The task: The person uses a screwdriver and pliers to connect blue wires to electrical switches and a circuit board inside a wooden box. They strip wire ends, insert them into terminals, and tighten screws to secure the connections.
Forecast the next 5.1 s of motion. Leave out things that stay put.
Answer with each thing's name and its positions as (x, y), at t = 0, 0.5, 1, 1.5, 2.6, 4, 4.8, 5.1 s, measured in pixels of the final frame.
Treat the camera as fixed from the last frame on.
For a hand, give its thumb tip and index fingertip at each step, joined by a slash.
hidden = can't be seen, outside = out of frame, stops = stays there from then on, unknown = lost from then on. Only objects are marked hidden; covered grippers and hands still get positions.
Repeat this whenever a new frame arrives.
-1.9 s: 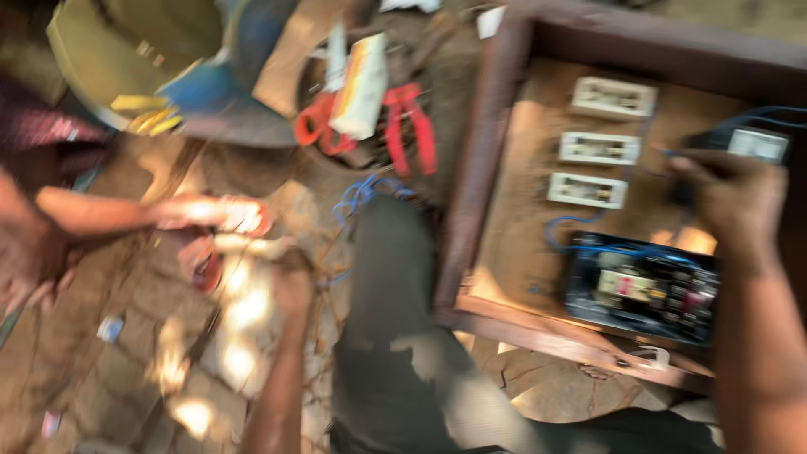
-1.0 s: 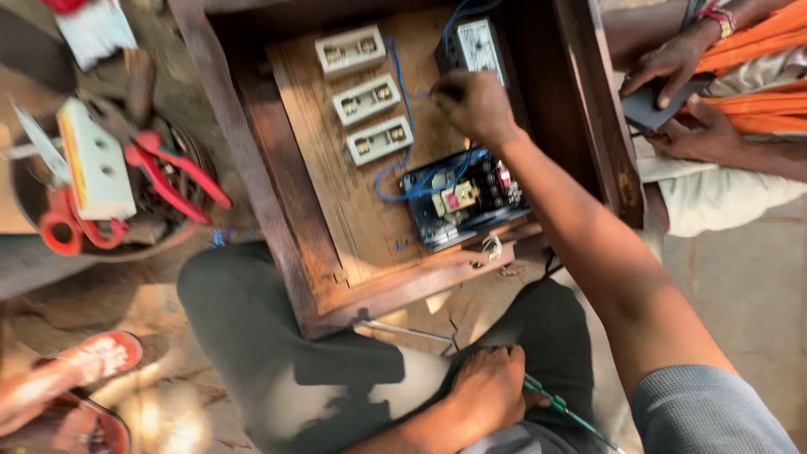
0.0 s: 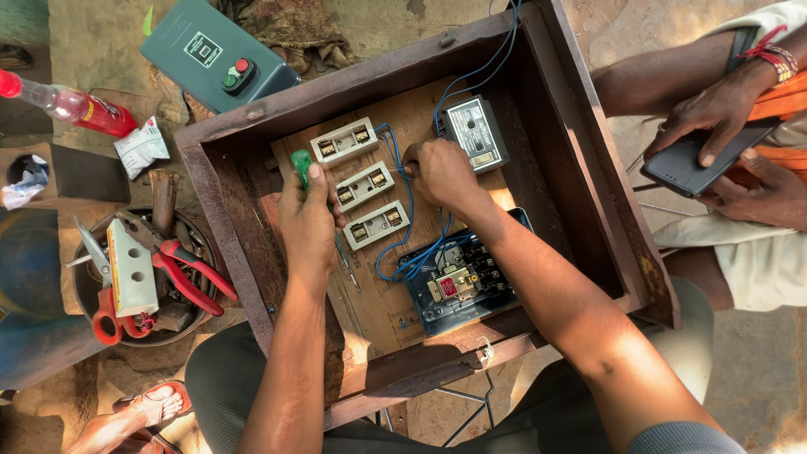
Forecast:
green-handled screwdriver: (323, 212) (316, 219) (316, 226) (286, 247) (259, 324) (353, 214) (354, 214) (352, 229)
left hand: (313, 166)/(327, 173) (301, 178)/(318, 183) (298, 179)/(317, 185) (255, 211)/(276, 210) (219, 295)/(242, 286) (381, 178)/(376, 178) (370, 181)/(376, 191) (357, 187)/(362, 193)

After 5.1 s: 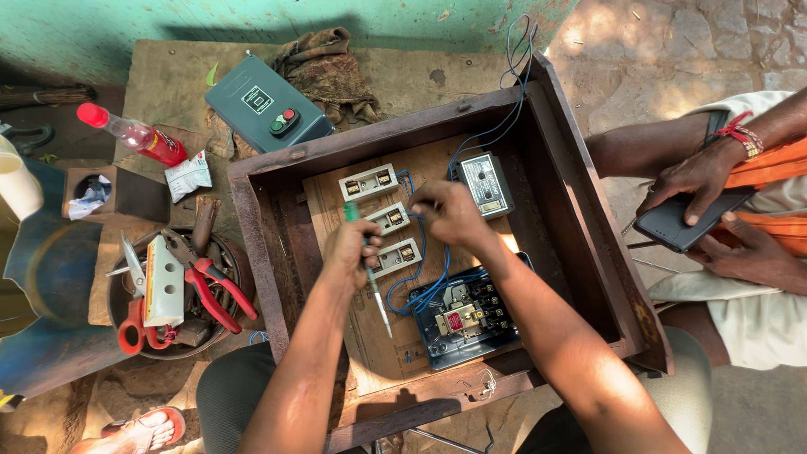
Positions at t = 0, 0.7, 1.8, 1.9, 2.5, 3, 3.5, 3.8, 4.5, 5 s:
green-handled screwdriver: (367, 262) (375, 256) (279, 349) (279, 349) (279, 349) (290, 329) (292, 328) (392, 284) (441, 260) (439, 259)
blue wire: (445, 261) (444, 260) (453, 264) (454, 264) (454, 262) (455, 264) (456, 262) (457, 259) (471, 259) (472, 262)
left hand: (374, 225)/(379, 230) (390, 225)/(395, 230) (283, 304)/(265, 299) (283, 304)/(265, 300) (282, 304)/(265, 301) (296, 287)/(285, 284) (302, 287)/(291, 285) (416, 260)/(408, 262) (449, 240)/(446, 252) (454, 244)/(452, 260)
right hand: (415, 212)/(413, 204) (414, 216)/(412, 210) (426, 206)/(416, 204) (424, 206)/(417, 205) (420, 214)/(421, 210) stops

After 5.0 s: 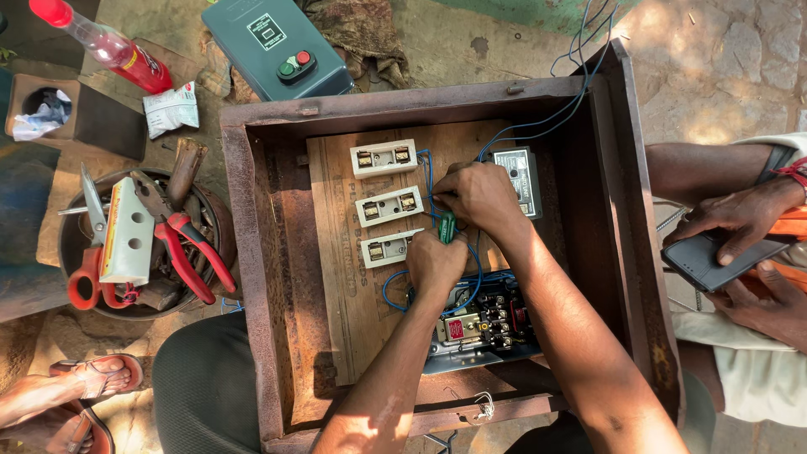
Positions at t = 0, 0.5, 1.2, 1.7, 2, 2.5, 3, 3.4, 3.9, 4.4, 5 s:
green-handled screwdriver: (443, 252) (442, 253) (440, 251) (439, 247) (439, 245) (216, 325) (255, 326) (255, 325) stops
left hand: (462, 239)/(457, 256) (463, 242)/(459, 256) (465, 234)/(464, 250) (466, 224)/(465, 241) (462, 229)/(465, 238) (245, 265)/(247, 260) (270, 285)/(260, 274) (273, 274)/(258, 273) (271, 273)/(255, 272) (275, 272)/(262, 279) (276, 270)/(263, 288)
right hand: (437, 200)/(438, 193) (438, 201)/(438, 194) (436, 199)/(439, 192) (472, 211)/(473, 200) (455, 218)/(456, 209) (448, 210)/(444, 201) (439, 203)/(441, 193) (442, 200)/(443, 195) (436, 195)/(439, 194) (435, 199)/(435, 195) (437, 206)/(440, 196)

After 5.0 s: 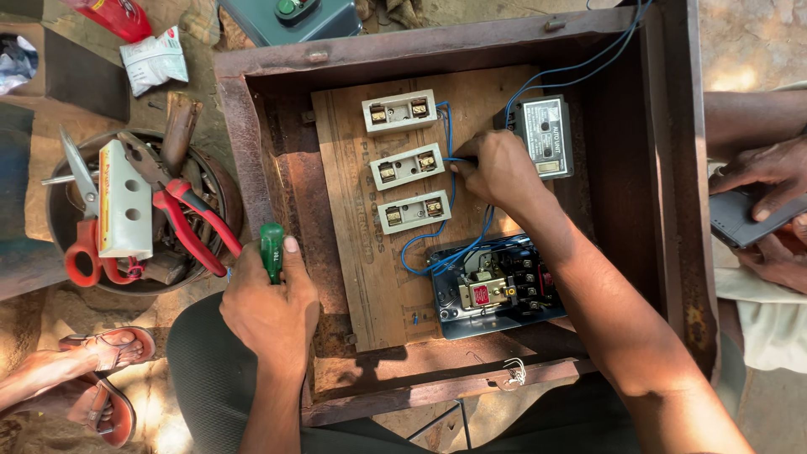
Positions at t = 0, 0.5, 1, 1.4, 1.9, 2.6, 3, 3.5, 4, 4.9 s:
green-handled screwdriver: (276, 293) (281, 290) (275, 289) (218, 286) (408, 131) (446, 143) (447, 145) (444, 147) (448, 142) (443, 124)
blue wire: (488, 219) (490, 219) (485, 224) (481, 225) (471, 222) (486, 226) stops
left hand: (289, 239)/(276, 258) (292, 236)/(283, 256) (292, 238)/(279, 260) (257, 246)/(242, 231) (433, 129)/(423, 117) (445, 153)/(435, 145) (449, 152)/(440, 143) (448, 153)/(444, 140) (435, 150)/(443, 138) (437, 115)/(441, 127)
right hand: (453, 165)/(456, 154) (452, 161)/(454, 155) (450, 162)/(447, 152) (452, 164)/(454, 155) (442, 163)/(442, 145) (450, 156)/(449, 114) (451, 158)/(449, 119) (450, 159)/(444, 124) (437, 160)/(462, 111) (427, 154)/(421, 134)

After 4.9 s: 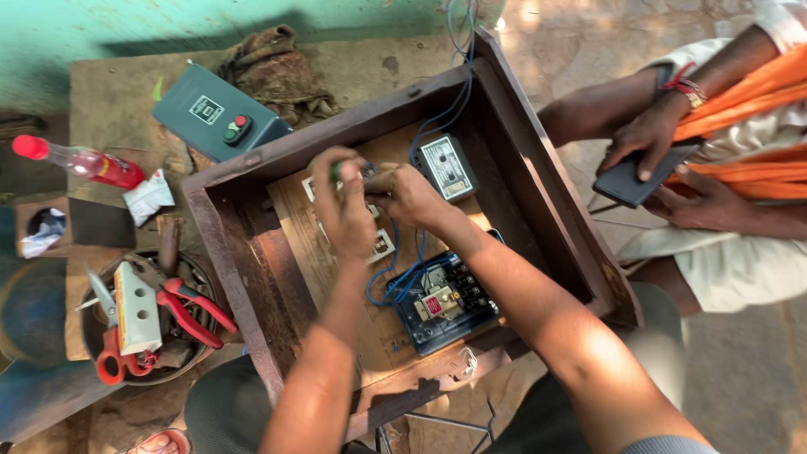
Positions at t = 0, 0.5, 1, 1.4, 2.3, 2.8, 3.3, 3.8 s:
green-handled screwdriver: (363, 180) (360, 198) (369, 193) (363, 188) (383, 180) (355, 185) (361, 193) (356, 202)
left hand: (345, 177)/(359, 183) (349, 170)/(352, 183) (376, 163)/(378, 177) (370, 155)/(366, 180) (386, 148)/(388, 169) (341, 153)/(361, 165) (348, 163)/(367, 173) (348, 180)/(363, 195)
right hand: (365, 206)/(355, 192) (362, 213)/(355, 198) (371, 206)/(368, 196) (366, 204)/(364, 192) (390, 189)/(394, 186) (362, 198)/(361, 187) (367, 202)/(373, 193) (362, 210)/(356, 202)

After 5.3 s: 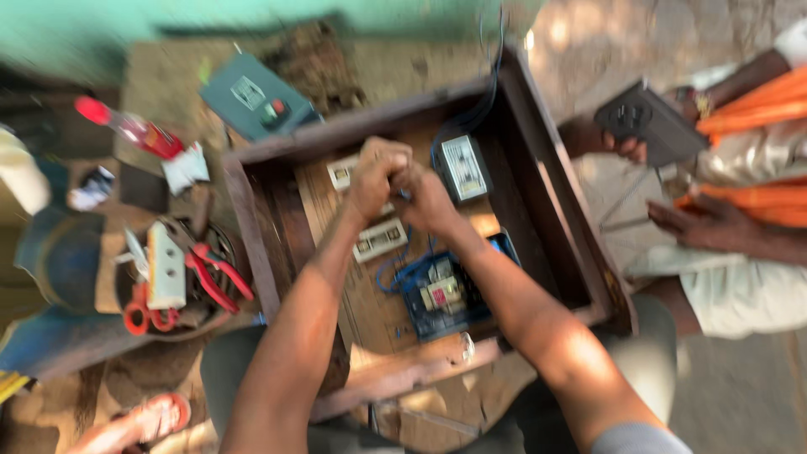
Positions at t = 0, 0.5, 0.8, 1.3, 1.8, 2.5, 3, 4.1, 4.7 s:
green-handled screwdriver: (390, 180) (375, 179) (391, 182) (96, 298) (158, 340) (181, 336) stops
blue wire: (431, 245) (431, 245) (431, 245) (435, 218) (445, 217) (449, 223) (443, 229) (438, 225) (436, 222)
left hand: (397, 156)/(402, 169) (377, 146)/(386, 163) (400, 158)/(400, 164) (67, 312)/(92, 304) (114, 382)/(134, 372) (154, 367)/(138, 362) (413, 212)/(420, 201) (425, 235)/(420, 229) (387, 261)/(398, 267)
right hand: (391, 197)/(391, 189) (384, 195)/(381, 183) (401, 195)/(399, 186) (427, 188)/(432, 167) (446, 195)/(449, 182) (447, 212)/(433, 195) (448, 178)/(443, 169) (430, 182)/(435, 184) (419, 196)/(433, 187)

